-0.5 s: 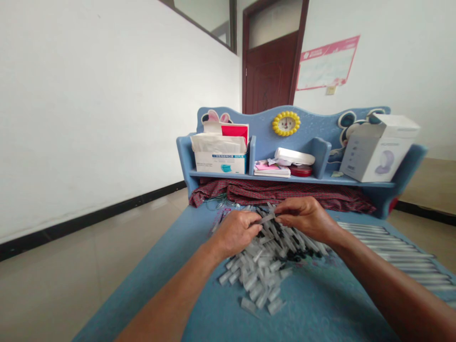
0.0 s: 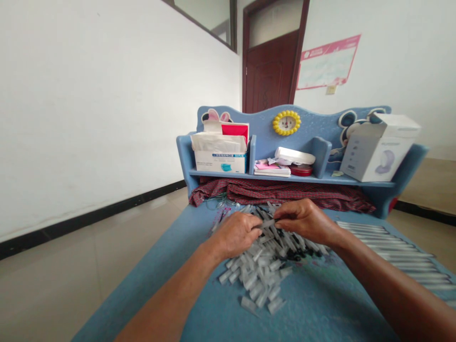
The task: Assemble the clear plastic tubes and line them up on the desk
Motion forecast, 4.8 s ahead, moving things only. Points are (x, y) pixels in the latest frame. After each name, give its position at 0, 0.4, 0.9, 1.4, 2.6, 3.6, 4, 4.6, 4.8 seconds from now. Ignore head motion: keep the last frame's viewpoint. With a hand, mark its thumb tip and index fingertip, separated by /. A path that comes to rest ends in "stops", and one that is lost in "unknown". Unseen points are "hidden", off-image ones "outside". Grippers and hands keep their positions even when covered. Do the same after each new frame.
clear plastic pen tube: (262, 225) (262, 228) (263, 228) (263, 227) (264, 224) (261, 222) (260, 221) (243, 209) (243, 209)
left hand: (261, 233)/(258, 240) (261, 234)/(259, 240) (260, 234)/(257, 241) (261, 235)/(258, 242) (262, 233)/(256, 238) (256, 225)/(256, 226) (257, 224)/(257, 224) (251, 203)/(249, 210) (249, 201)/(248, 210)
right hand: (277, 225)/(275, 226) (277, 229)/(277, 229) (276, 227)/(283, 234) (277, 222)/(281, 225) (275, 222)/(288, 232) (270, 218)/(284, 232) (271, 214)/(282, 231) (280, 228)/(282, 234) (284, 234)/(284, 240)

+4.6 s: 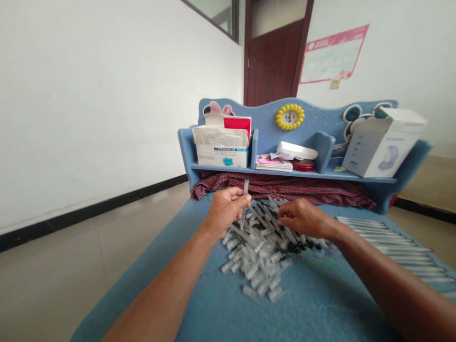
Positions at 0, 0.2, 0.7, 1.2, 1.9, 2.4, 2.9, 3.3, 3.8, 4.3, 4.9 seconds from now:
clear plastic pen tube: (244, 202) (244, 202) (244, 201) (242, 201) (240, 200) (236, 198) (235, 199) (237, 199) (237, 200) (238, 201) (242, 202)
left hand: (253, 196)/(251, 203) (251, 194)/(250, 203) (251, 193)/(250, 202) (250, 193)/(248, 200) (247, 191)/(246, 199) (242, 190)/(242, 196) (241, 191)/(242, 198) (242, 191)/(243, 199) (244, 192)/(243, 199) (246, 193)/(245, 201) (249, 192)/(247, 199)
right hand: (281, 221)/(282, 227) (285, 227)/(284, 232) (290, 233)/(285, 237) (281, 233)/(279, 238) (270, 232)/(269, 236) (256, 225)/(253, 228) (257, 225)/(253, 226) (261, 227)/(258, 228) (265, 227)/(261, 228) (270, 236)/(269, 239) (275, 231)/(274, 226)

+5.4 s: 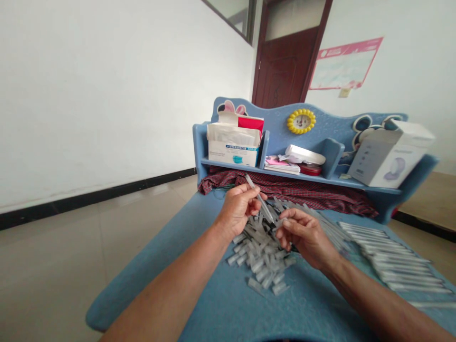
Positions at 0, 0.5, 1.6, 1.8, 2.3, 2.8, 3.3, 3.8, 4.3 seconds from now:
clear plastic pen tube: (260, 199) (260, 197) (267, 201) (269, 202) (271, 202) (274, 204) (367, 240) (388, 249) hidden
left hand: (263, 189)/(261, 193) (261, 189)/(261, 193) (272, 196)/(269, 201) (273, 197)/(271, 202) (277, 197)/(274, 201) (282, 201)/(272, 212) (285, 205)/(277, 220) stops
right hand: (284, 222)/(282, 219) (283, 224)/(287, 220) (277, 227)/(278, 229) (279, 228)/(281, 231) (280, 225)/(283, 229) (282, 230)/(269, 224) (365, 229)/(356, 231) (395, 236)/(383, 239) (391, 237)/(381, 240)

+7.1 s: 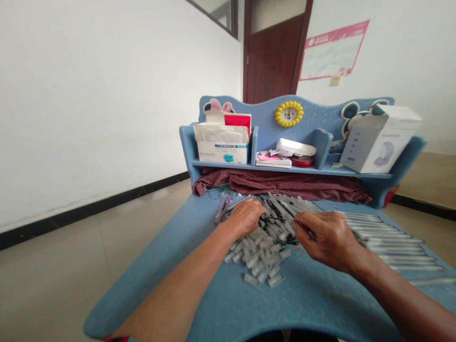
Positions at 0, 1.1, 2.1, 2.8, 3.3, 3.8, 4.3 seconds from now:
clear plastic pen tube: hidden hidden (254, 193) (251, 192) (263, 201) (268, 203) (270, 209)
small black end plug: hidden hidden hidden (263, 218) (277, 200) (276, 203) (277, 206)
left hand: (256, 216)/(263, 219) (262, 211)/(264, 213) (259, 195)/(261, 191) (256, 194)/(257, 190) (264, 205)/(268, 202) (268, 209)/(268, 210) (272, 213)/(276, 214)
right hand: (299, 225)/(300, 233) (295, 226)/(296, 231) (271, 214)/(269, 209) (268, 220)/(268, 224) (280, 204)/(277, 206) (280, 206)/(278, 208) (282, 210)/(283, 217)

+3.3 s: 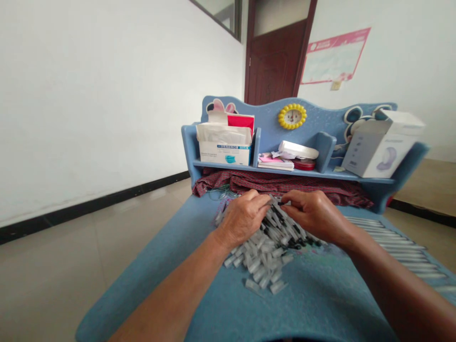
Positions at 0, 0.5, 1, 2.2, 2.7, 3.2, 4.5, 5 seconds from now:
clear plastic pen tube: (266, 203) (271, 205) (273, 212) (273, 213) (273, 213) (272, 212) (271, 210) (255, 194)
small black end plug: (281, 202) (280, 206) (281, 209) hidden hidden hidden hidden (263, 177)
left hand: (268, 207)/(271, 205) (271, 212)/(271, 213) (276, 216)/(279, 217) (276, 217)/(278, 221) (276, 217)/(279, 220) (276, 216)/(279, 220) (266, 215)/(266, 216) (260, 197)/(259, 198)
right hand: (284, 207)/(280, 209) (284, 209)/(281, 211) (286, 213)/(286, 220) (280, 212)/(289, 222) (279, 213)/(286, 220) (279, 212)/(288, 223) (280, 207)/(290, 219) (279, 223)/(280, 227)

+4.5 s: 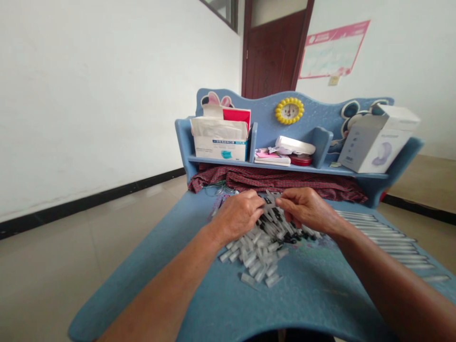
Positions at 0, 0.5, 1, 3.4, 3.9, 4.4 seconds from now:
clear plastic pen tube: (266, 206) (250, 190) (244, 190) (246, 189) (245, 188) (242, 189)
small black end plug: hidden (259, 173) (241, 165) (243, 165) (239, 166) (234, 166)
left hand: (262, 211)/(262, 212) (255, 192)/(255, 193) (251, 185)/(248, 187) (254, 185)/(249, 186) (250, 182)/(246, 188) (249, 181)/(243, 188)
right hand: (275, 203)/(285, 214) (274, 218)/(275, 223) (271, 228)/(276, 231) unknown

